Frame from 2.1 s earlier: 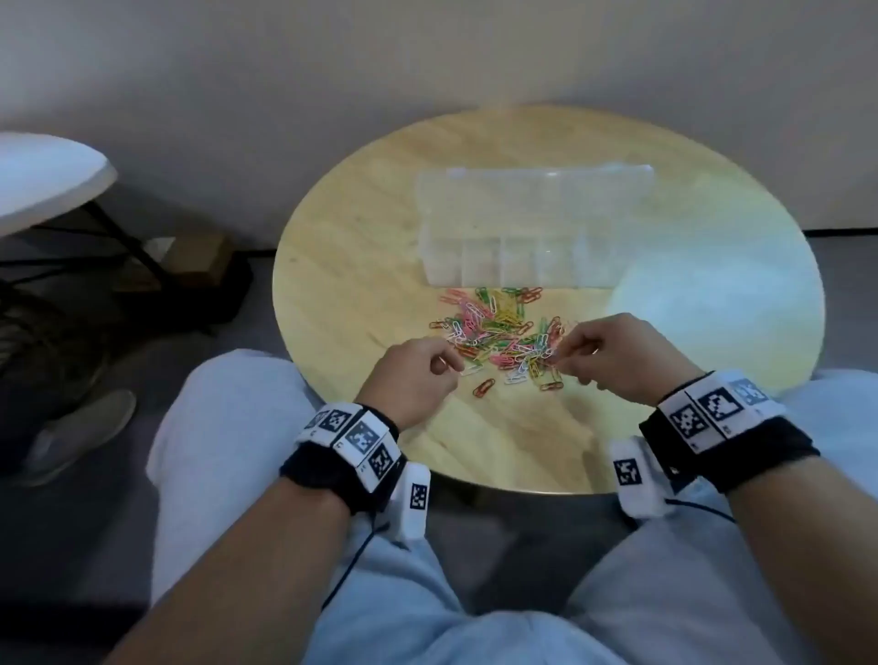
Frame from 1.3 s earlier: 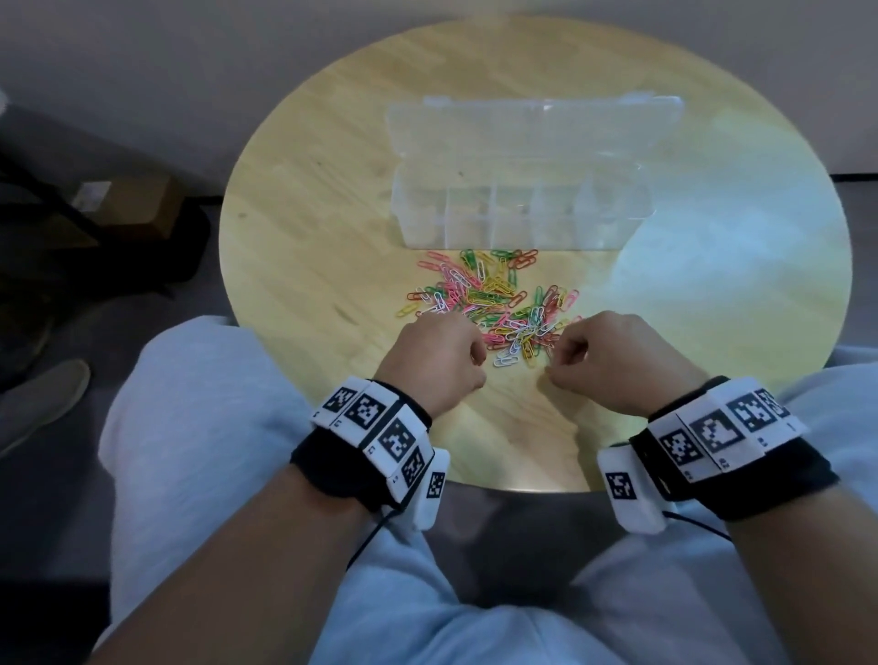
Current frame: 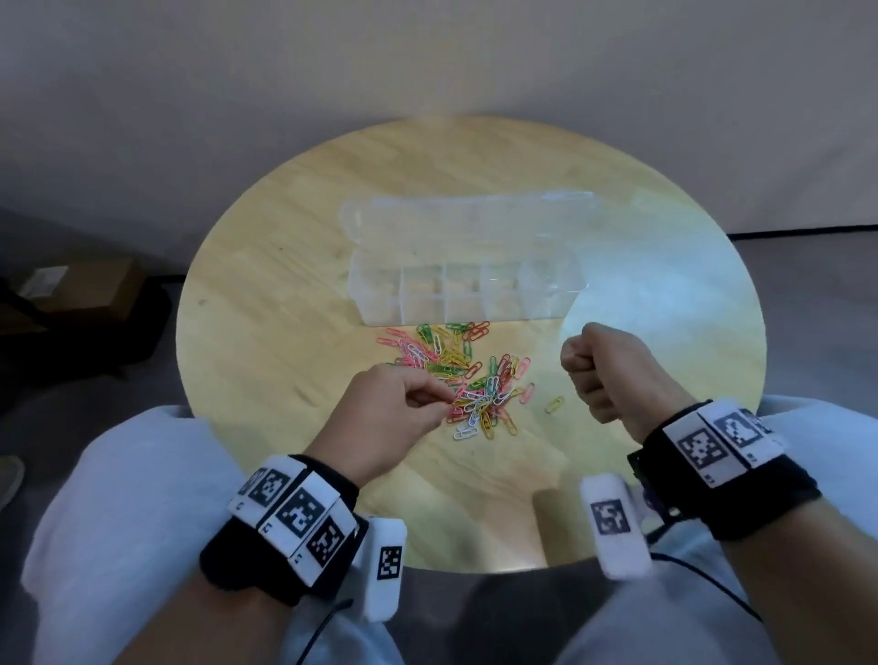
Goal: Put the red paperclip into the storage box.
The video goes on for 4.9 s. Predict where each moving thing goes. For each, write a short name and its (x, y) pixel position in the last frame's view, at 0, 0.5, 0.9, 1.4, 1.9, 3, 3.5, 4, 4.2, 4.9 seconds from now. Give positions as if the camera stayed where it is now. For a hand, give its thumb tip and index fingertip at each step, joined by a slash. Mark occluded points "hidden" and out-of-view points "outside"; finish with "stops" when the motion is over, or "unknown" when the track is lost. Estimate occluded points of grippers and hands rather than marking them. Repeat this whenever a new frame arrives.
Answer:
red paperclip: hidden (533, 279) (542, 257) (536, 288) stops
red paperclip: hidden (575, 250) (559, 268) (542, 287) stops
pink paperclip: hidden hidden hidden hidden hidden hidden hidden (497, 437) (498, 443) (539, 379)
left hand: (448, 407)/(460, 399) (532, 276)/(546, 274) (525, 263)/(552, 253) (457, 346)/(474, 341) (433, 407)/(440, 400) (435, 414)/(454, 404) (437, 411)/(444, 391) (422, 400)/(437, 396) (427, 396)/(439, 380) (411, 391)/(404, 420)
right hand: (582, 358)/(591, 361) (565, 230)/(569, 237) (598, 192)/(576, 226) (592, 362)/(582, 364) (523, 399)/(512, 392) (522, 397)/(502, 391) (492, 401)/(503, 418) (502, 411)/(504, 422) (485, 433)/(498, 427) (507, 420)/(528, 435)

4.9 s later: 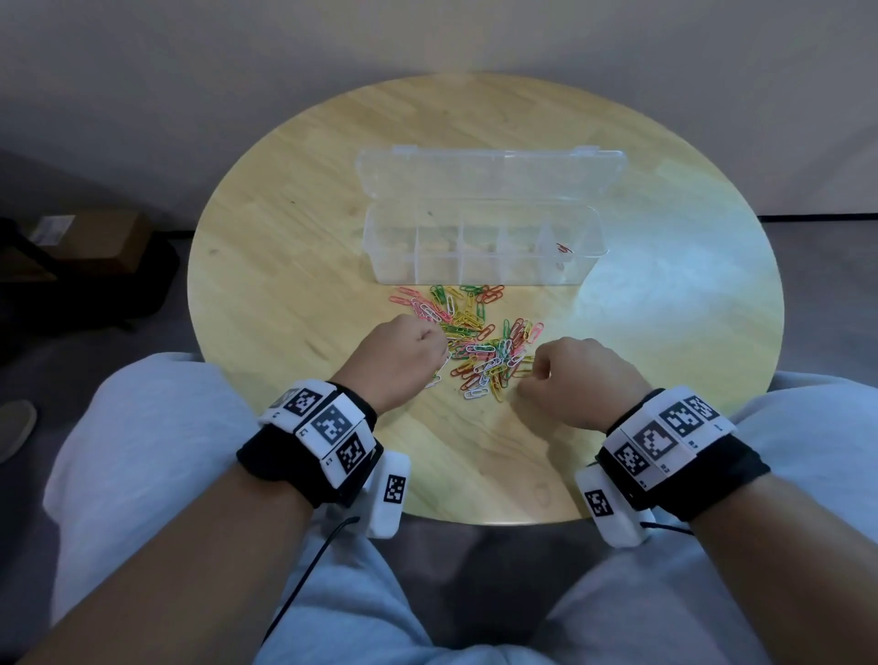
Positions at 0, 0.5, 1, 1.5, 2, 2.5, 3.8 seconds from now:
pink paperclip: (560, 341) (596, 293) (557, 268) (521, 245) stops
left hand: (436, 341)/(428, 369) (475, 307)/(485, 335) (503, 222)/(525, 216) (480, 260)/(503, 257) (434, 350)/(442, 351) (450, 365)/(467, 346) (458, 362)/(458, 350)
right hand: (528, 376)/(549, 392) (582, 276)/(599, 266) (545, 160)/(546, 175) (590, 279)/(572, 278) (565, 338)/(532, 339) (550, 361)/(567, 367) (536, 329)/(521, 348)

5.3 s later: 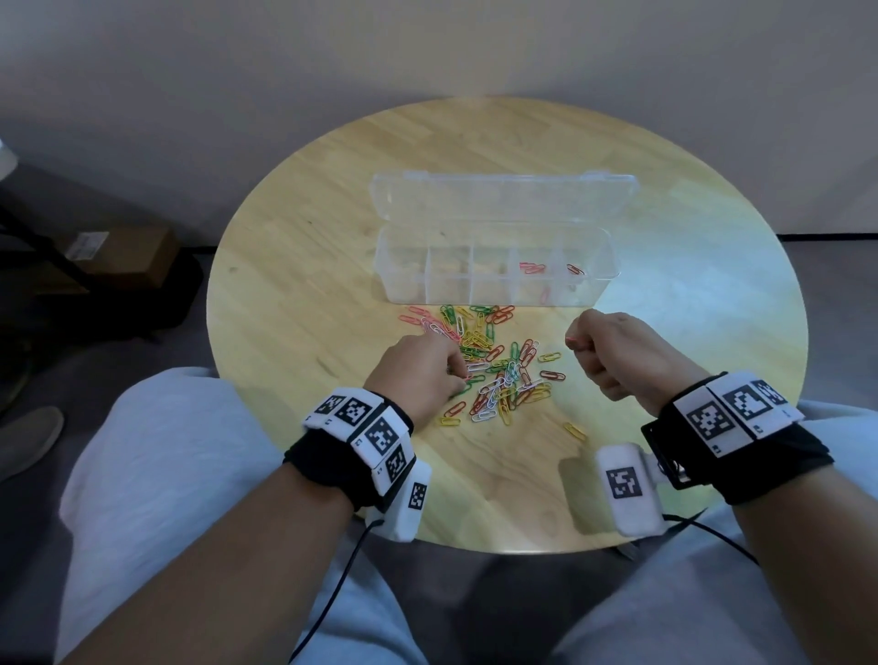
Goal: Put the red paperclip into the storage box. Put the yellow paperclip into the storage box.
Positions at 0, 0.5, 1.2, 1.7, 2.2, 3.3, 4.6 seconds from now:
yellow paperclip: (549, 358) (549, 358) (549, 358) (549, 358) (549, 358) (589, 387) hidden
left hand: (465, 378)/(465, 377) (448, 342)/(437, 365) (462, 315)/(480, 338) (520, 210)/(524, 233) (547, 214)/(553, 227) (539, 417)/(543, 420) (534, 453)/(536, 430)
right hand: (577, 334)/(593, 342) (559, 335)/(560, 339) (541, 321)/(552, 306) (547, 171)/(535, 193) (635, 264)/(622, 272) (596, 388)/(613, 380) (578, 437)/(596, 430)

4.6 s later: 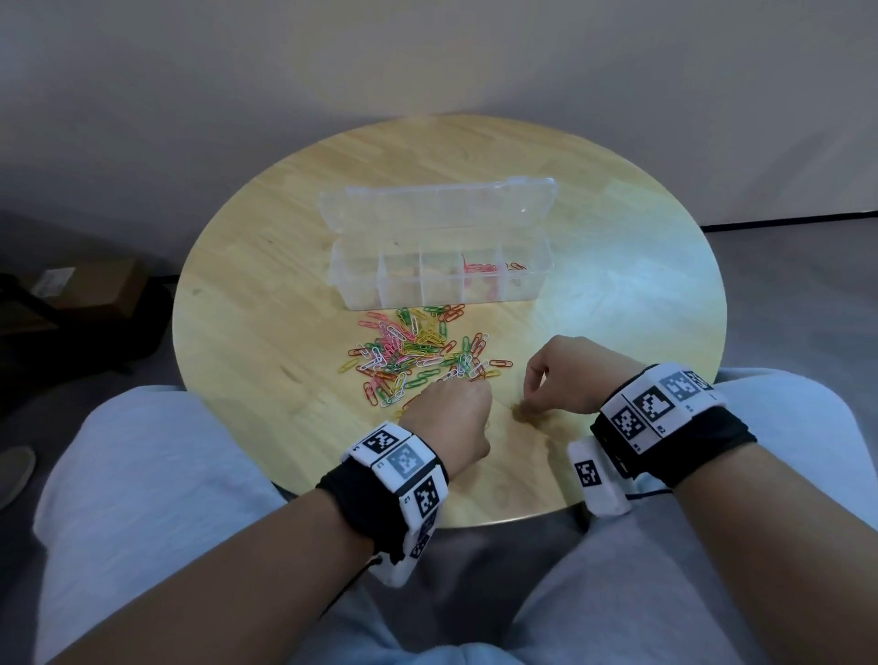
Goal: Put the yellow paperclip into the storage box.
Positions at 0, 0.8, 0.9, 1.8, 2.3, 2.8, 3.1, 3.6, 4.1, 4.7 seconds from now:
yellow paperclip: (523, 410) (557, 339) hidden hidden hidden hidden hidden hidden hidden hidden
left hand: (478, 429)/(480, 409) (468, 355)/(481, 360) (472, 347)/(477, 370) (472, 320)/(463, 352) (414, 285)/(427, 299) (396, 219)/(407, 237) (412, 217)/(416, 240) (392, 290)/(405, 288) (387, 386)/(389, 387) (405, 405)/(411, 401)
right hand: (516, 410)/(533, 403) (551, 339)/(566, 340) (562, 330)/(570, 334) (562, 330)/(556, 327) (478, 299)/(477, 314) (426, 208)/(422, 215) (483, 243)/(469, 233) (485, 342)/(467, 342) (463, 391)/(447, 390) (452, 421)/(457, 417)

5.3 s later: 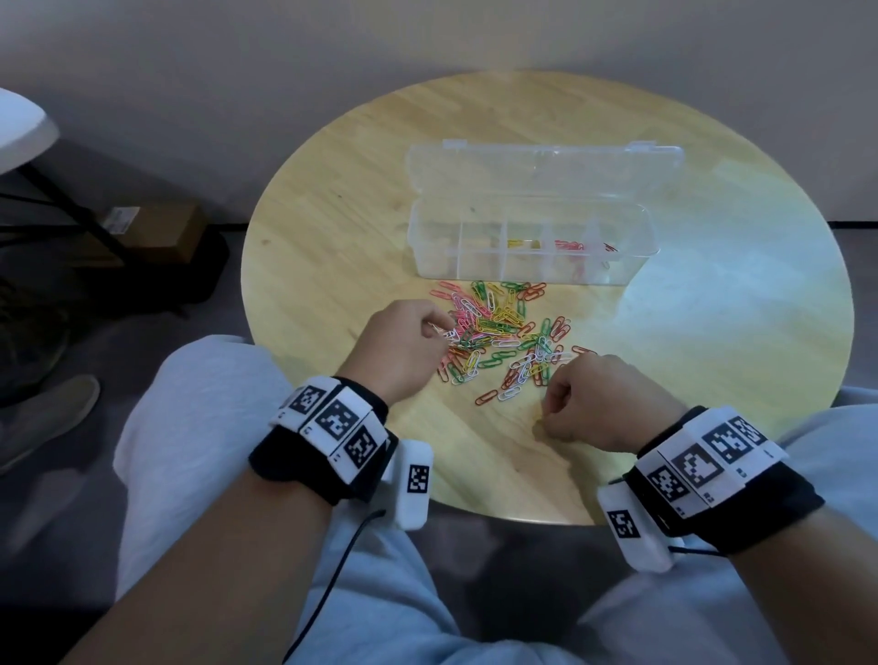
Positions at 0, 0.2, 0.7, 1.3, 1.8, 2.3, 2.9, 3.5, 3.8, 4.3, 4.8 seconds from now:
yellow paperclip: (562, 380) (571, 372) (595, 350) hidden hidden hidden hidden hidden hidden hidden hidden
left hand: (441, 336)/(458, 336) (437, 327)/(427, 342) (471, 361)/(460, 366) (463, 360)/(466, 364) (450, 358)/(456, 365) (448, 359)/(455, 365) (456, 366)/(453, 368) (453, 357)/(453, 357) (454, 369)/(462, 369) (446, 368)/(454, 355) (469, 366)/(475, 359)
right hand: (544, 422)/(551, 420) (541, 424)/(556, 426) (611, 369)/(598, 348) (540, 365)/(536, 363) (535, 359)/(538, 366) (537, 359)/(540, 367) (528, 363)/(533, 369) (530, 360)/(537, 368) (531, 361)/(538, 369) (558, 351)/(579, 360) (555, 351)/(580, 364)

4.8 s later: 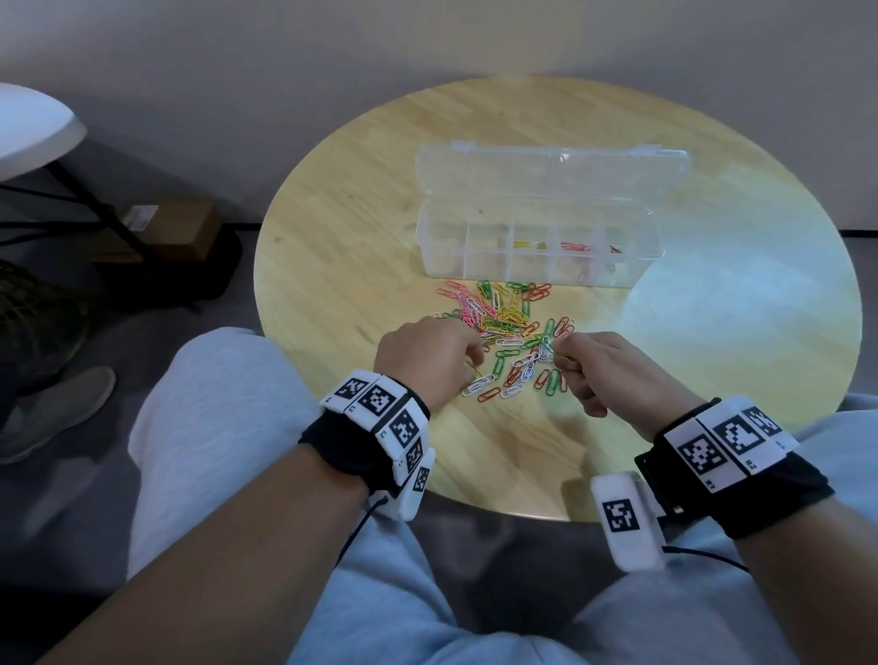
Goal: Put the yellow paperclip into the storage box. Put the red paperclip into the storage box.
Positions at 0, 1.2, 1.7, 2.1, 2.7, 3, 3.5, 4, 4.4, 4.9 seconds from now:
red paperclip: (562, 381) (562, 381) (562, 381) (562, 381) (568, 383) (577, 404) (574, 405) hidden hidden hidden
left hand: (474, 362)/(481, 356) (494, 281)/(522, 285) (549, 192)/(553, 190) (551, 186)/(560, 186) (507, 388)/(507, 382) (505, 392)/(508, 377) (495, 386)/(508, 377) (496, 386)/(515, 376) (503, 389)/(509, 370) (500, 383)/(503, 395)
right hand: (559, 348)/(584, 361) (570, 202)/(559, 210) (621, 189)/(608, 191) (650, 264)/(618, 265) (583, 377)/(559, 378) (578, 407)/(583, 405) (577, 409)/(580, 405) (577, 382)/(569, 374) (608, 388)/(599, 390) (570, 382)/(547, 389)

